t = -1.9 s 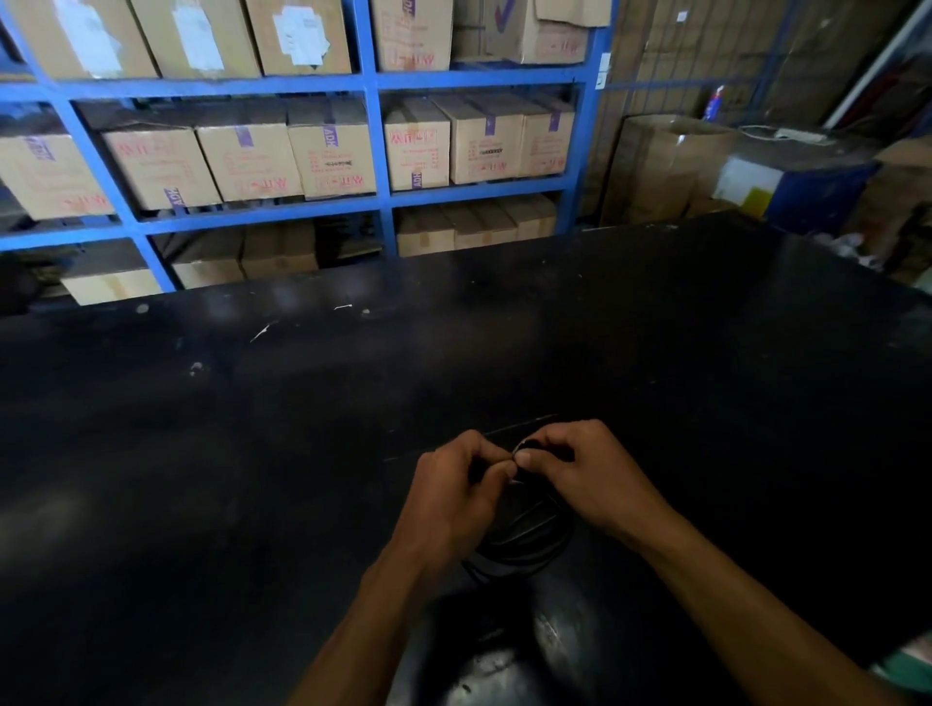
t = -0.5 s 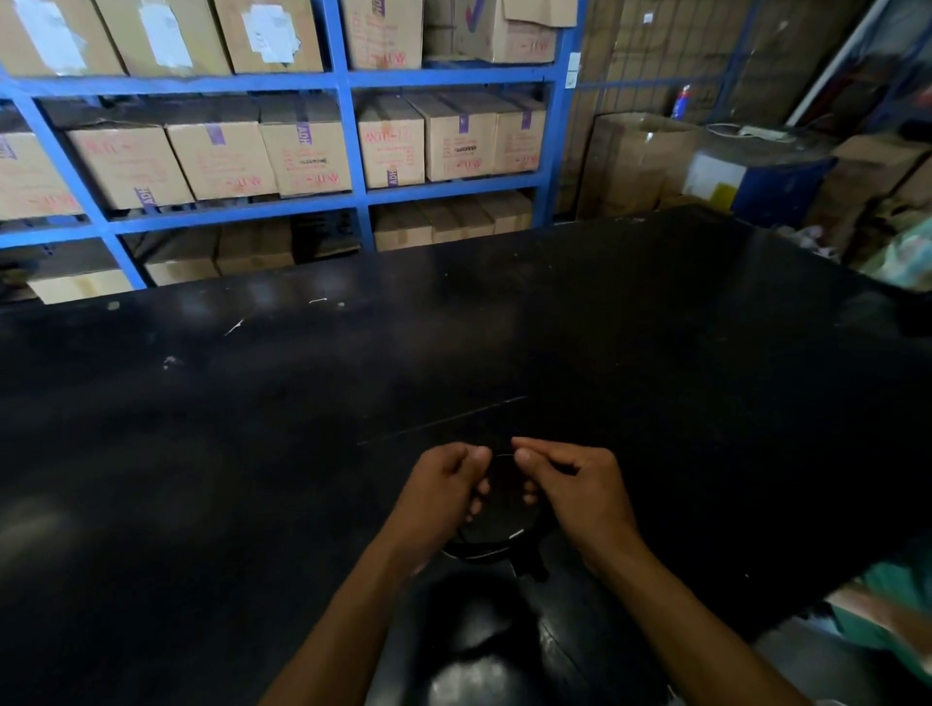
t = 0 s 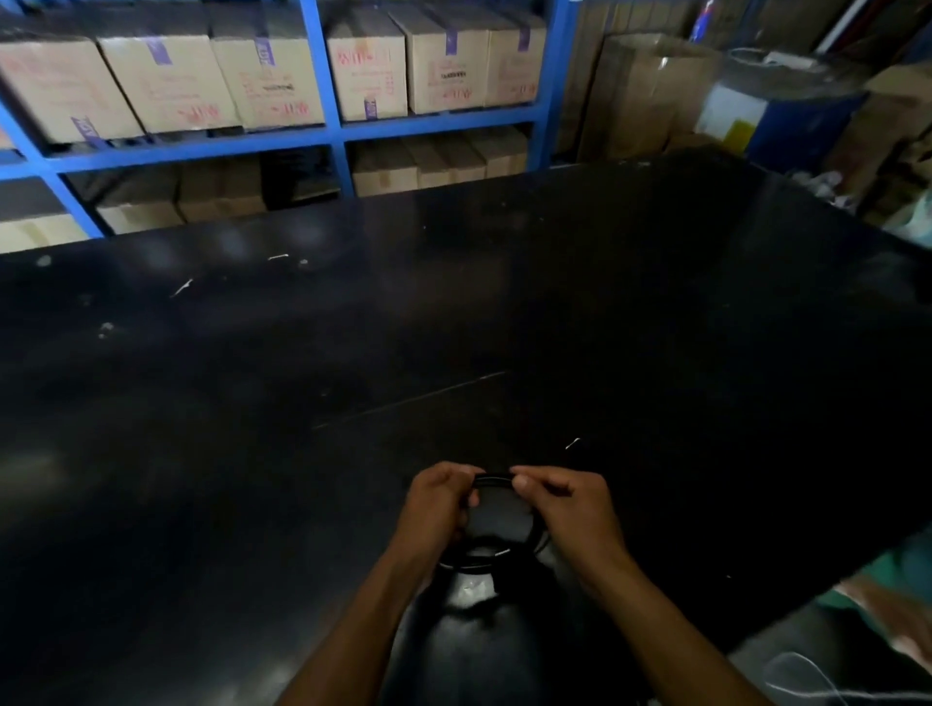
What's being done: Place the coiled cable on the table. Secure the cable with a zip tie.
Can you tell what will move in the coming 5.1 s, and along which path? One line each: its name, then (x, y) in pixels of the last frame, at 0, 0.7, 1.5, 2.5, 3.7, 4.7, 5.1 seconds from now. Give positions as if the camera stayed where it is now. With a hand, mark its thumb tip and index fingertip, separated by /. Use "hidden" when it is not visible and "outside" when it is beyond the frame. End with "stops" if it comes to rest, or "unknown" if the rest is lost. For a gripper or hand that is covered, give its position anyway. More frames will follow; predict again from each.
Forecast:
coiled black cable: (492, 524) (501, 466) (493, 478) (389, 605) (382, 577) (356, 580) (360, 602)
small white cable tie: (572, 443) (600, 446) (569, 454) (408, 575) (396, 539) (371, 535) (363, 543)
left hand: (467, 470)/(485, 487) (476, 422)/(480, 441) (464, 433)/(467, 452) (381, 529)/(378, 555) (386, 528)/(397, 538) (359, 513)/(366, 532) (364, 516)/(359, 571)
right hand: (517, 482)/(511, 468) (583, 458)/(599, 437) (557, 472)/(558, 438) (429, 557)/(423, 553) (420, 534)/(413, 520) (389, 552)/(394, 528) (378, 555)/(374, 539)

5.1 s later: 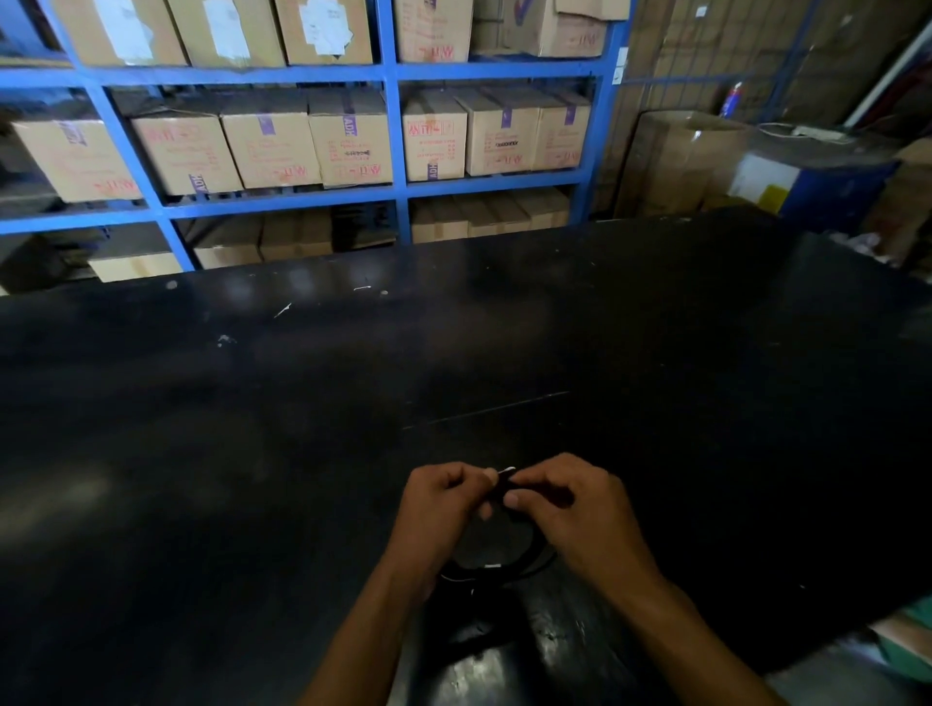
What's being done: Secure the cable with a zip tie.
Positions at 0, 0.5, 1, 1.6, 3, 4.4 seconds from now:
coiled black cable: (495, 531) (475, 511) (478, 505) (499, 522) (511, 515) (465, 512)
small white cable tie: (507, 475) (495, 460) (507, 470) hidden (520, 474) (468, 464)
left hand: (493, 467)/(496, 505) (472, 447)/(481, 475) (455, 439)/(466, 464) (477, 458)/(476, 481) (496, 472)/(480, 428) (411, 457)/(430, 491)
right hand: (509, 495)/(507, 481) (519, 482)/(512, 511) (519, 503)/(513, 487) (512, 491)/(540, 486) (526, 482)/(527, 477) (506, 509)/(498, 524)

